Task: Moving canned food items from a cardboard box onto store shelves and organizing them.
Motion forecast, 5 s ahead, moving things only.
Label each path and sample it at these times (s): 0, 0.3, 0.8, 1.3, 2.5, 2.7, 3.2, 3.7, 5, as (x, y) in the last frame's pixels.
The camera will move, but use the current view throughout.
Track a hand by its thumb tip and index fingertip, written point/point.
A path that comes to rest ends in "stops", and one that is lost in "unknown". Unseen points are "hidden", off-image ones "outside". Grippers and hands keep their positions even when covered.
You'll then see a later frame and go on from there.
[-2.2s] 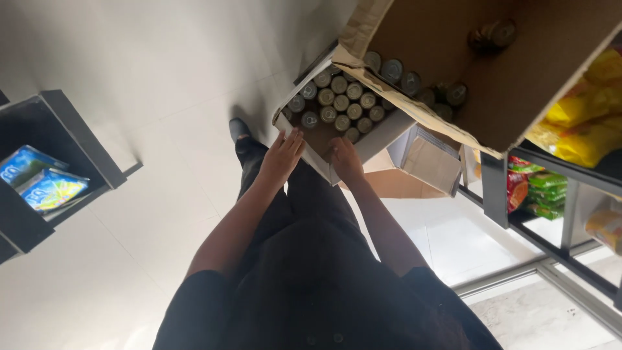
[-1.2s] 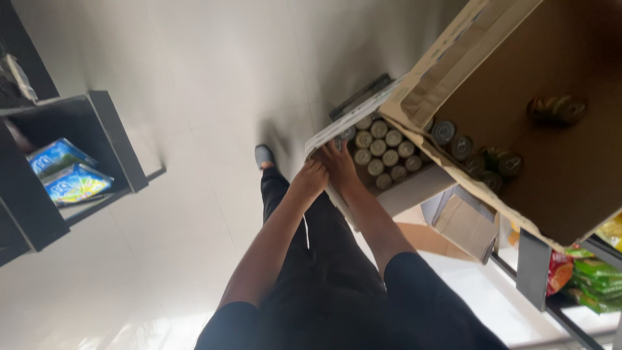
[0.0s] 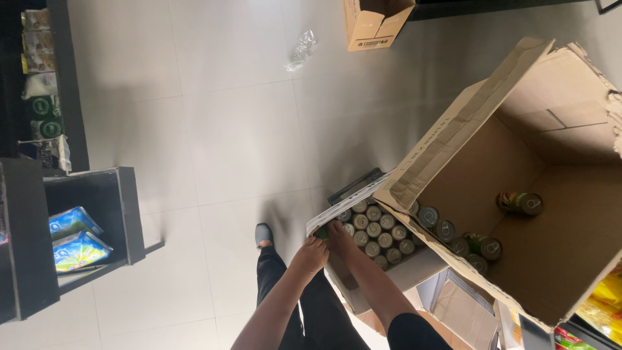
green-labelled food can: hidden hidden hidden hidden hidden hidden (381, 244) (381, 259) (506, 216)
green-labelled food can: hidden hidden hidden hidden hidden hidden (362, 262) (373, 282) (412, 251)
green-labelled food can: hidden hidden hidden hidden hidden hidden hidden (366, 266) (411, 277)
left hand: (322, 253)/(323, 252) (321, 255)/(322, 252) (321, 254)/(322, 251) (322, 253)/(323, 251) (321, 253)/(323, 251) (321, 254)/(323, 253) (322, 275)/(323, 258) (371, 253)/(365, 241) (405, 212)/(417, 241)
right hand: (332, 240)/(332, 230) (333, 240)/(333, 226) (334, 255)/(330, 240) (336, 253)/(332, 238) (335, 257)/(321, 236) (339, 266)/(330, 236) (353, 268)/(374, 242) (375, 269)/(395, 253) (492, 225)/(521, 214)

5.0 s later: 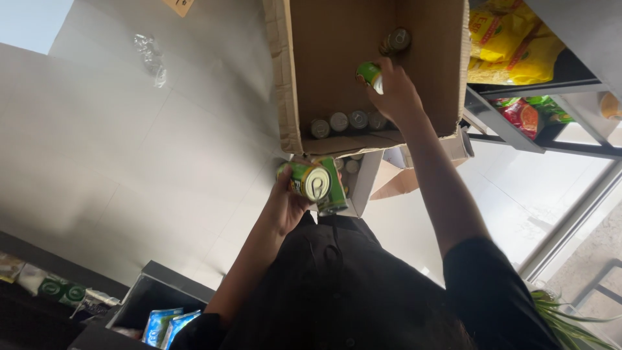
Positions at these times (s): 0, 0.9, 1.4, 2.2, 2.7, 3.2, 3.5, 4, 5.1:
green-labelled food can: (371, 76) (387, 98) stops
green-labelled food can: (309, 182) (343, 80) hidden hidden (366, 99) stops
green-labelled food can: (330, 190) (309, 131) (309, 121) (347, 105) stops
green and orange food can: hidden (337, 184) (337, 184) (337, 184) (337, 184) (335, 189) (329, 181) (323, 191) (323, 192)
left hand: (284, 164)/(318, 163) (283, 121)/(295, 104) (277, 122)/(295, 111) (331, 146)/(332, 134) (313, 186)/(312, 182) (333, 212)/(320, 205) (325, 201)/(317, 183) stops
right hand: (368, 91)/(380, 63) (348, 82)/(341, 68) (330, 82)/(316, 69) (334, 108)/(331, 88) (348, 195)/(340, 196) (339, 194)/(330, 193) (331, 196)/(323, 183) (338, 175)/(346, 161) (333, 171)/(337, 166)

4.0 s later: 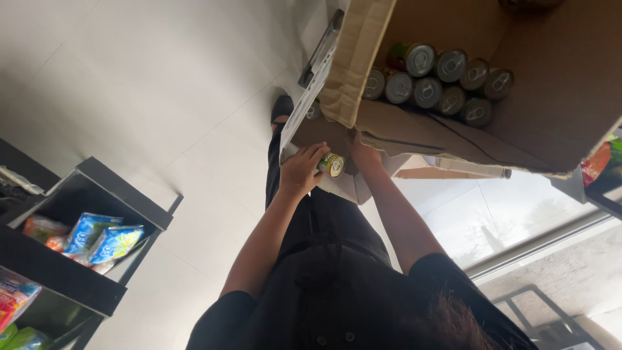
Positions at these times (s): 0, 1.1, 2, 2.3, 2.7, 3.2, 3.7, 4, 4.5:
green and orange food can: (329, 163) (329, 164) (325, 165) (325, 166) (320, 164) (301, 172) (306, 170) (297, 163) (319, 126)
bunch of three green cans: hidden (335, 125) (332, 114) (335, 109) (333, 109) (336, 148) (499, 165) (402, 2) (392, 37)
left hand: (323, 173)/(327, 150) (322, 175)/(325, 149) (318, 174)/(321, 149) (318, 177)/(321, 150) (314, 172)/(318, 146) (306, 174)/(300, 153) (330, 177)/(313, 141) (328, 178)/(308, 134) (369, 157)/(339, 89)
right hand: (345, 140)/(360, 126) (341, 132)/(348, 128) (333, 137)/(333, 128) (327, 129)/(317, 108) (311, 130)/(311, 105) (330, 174)/(328, 153) (430, 174)/(529, 213) (389, 32)/outside outside

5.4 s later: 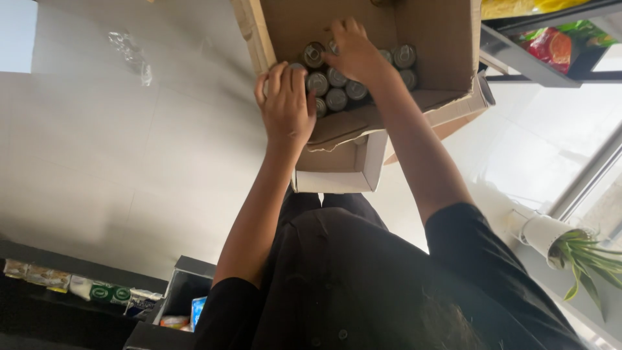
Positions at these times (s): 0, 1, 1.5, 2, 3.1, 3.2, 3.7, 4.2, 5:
left hand: (311, 87)/(303, 74) (312, 85)/(307, 75) (315, 85)/(309, 73) (316, 84)/(312, 73) (316, 88)/(312, 77) (317, 87)/(313, 76) (316, 87)/(312, 76) (321, 88)/(316, 79) (321, 85)/(318, 76)
right hand: (325, 58)/(329, 28) (336, 137)/(342, 124) (331, 132)/(334, 123) (336, 135)/(334, 129) (385, 42)/(362, 18) (381, 54)/(364, 28) (358, 171)/(344, 172) (339, 135)/(347, 125) (347, 138)/(346, 126)

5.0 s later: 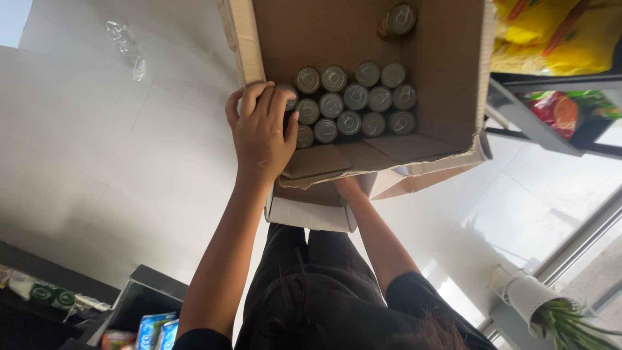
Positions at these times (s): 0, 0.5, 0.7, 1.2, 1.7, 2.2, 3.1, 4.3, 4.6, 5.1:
large brown cardboard box: (364, 78) (364, 78) (364, 78) (364, 78) (364, 78) (364, 78) (364, 78) (364, 78) (364, 78) outside
pair of green cans: hidden (332, 168) (344, 88) (359, 57) (348, 57) (350, 45) (326, 67) (324, 72) (333, 87) outside
left hand: (295, 112)/(291, 101) (278, 131)/(276, 129) (272, 186)/(270, 170) (182, 215)/(176, 200) (165, 202)/(156, 189) (176, 65)/(172, 40) outside outside outside outside
right hand: (332, 167)/(333, 155) (324, 229)/(317, 212) (309, 171)/(316, 155) (289, 125)/(299, 106) (265, 134)/(257, 113) (276, 61)/(273, 30) outside (323, 17)/outside (331, 34)/(353, 28) (380, 137)/(418, 154)

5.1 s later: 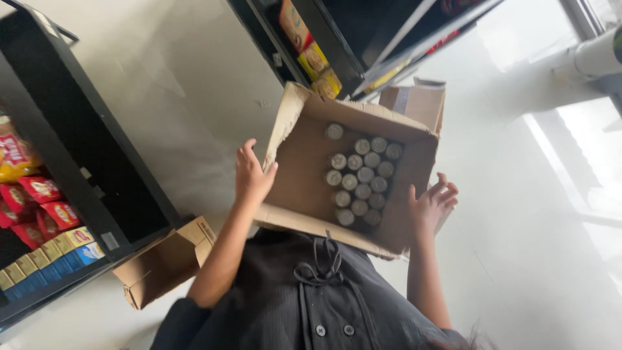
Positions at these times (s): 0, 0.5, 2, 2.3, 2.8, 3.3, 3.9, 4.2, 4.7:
large brown cardboard box: (345, 170) (339, 176) (255, 157) (215, 112) (167, 31) (180, 50) (189, 36) (184, 25) (176, 4)
left hand: (275, 163)/(253, 141) (262, 174)/(260, 171) (171, 152)/(172, 144) (118, 76)/(127, 68) outside outside outside outside outside
right hand: (410, 188)/(435, 174) (406, 211)/(414, 200) (325, 193)/(342, 181) (276, 162)/(297, 155) (183, 111)/(209, 114) (152, 111)/(173, 113) (142, 101)/(173, 114) (123, 70)/(153, 81) (117, 49)/(128, 51)

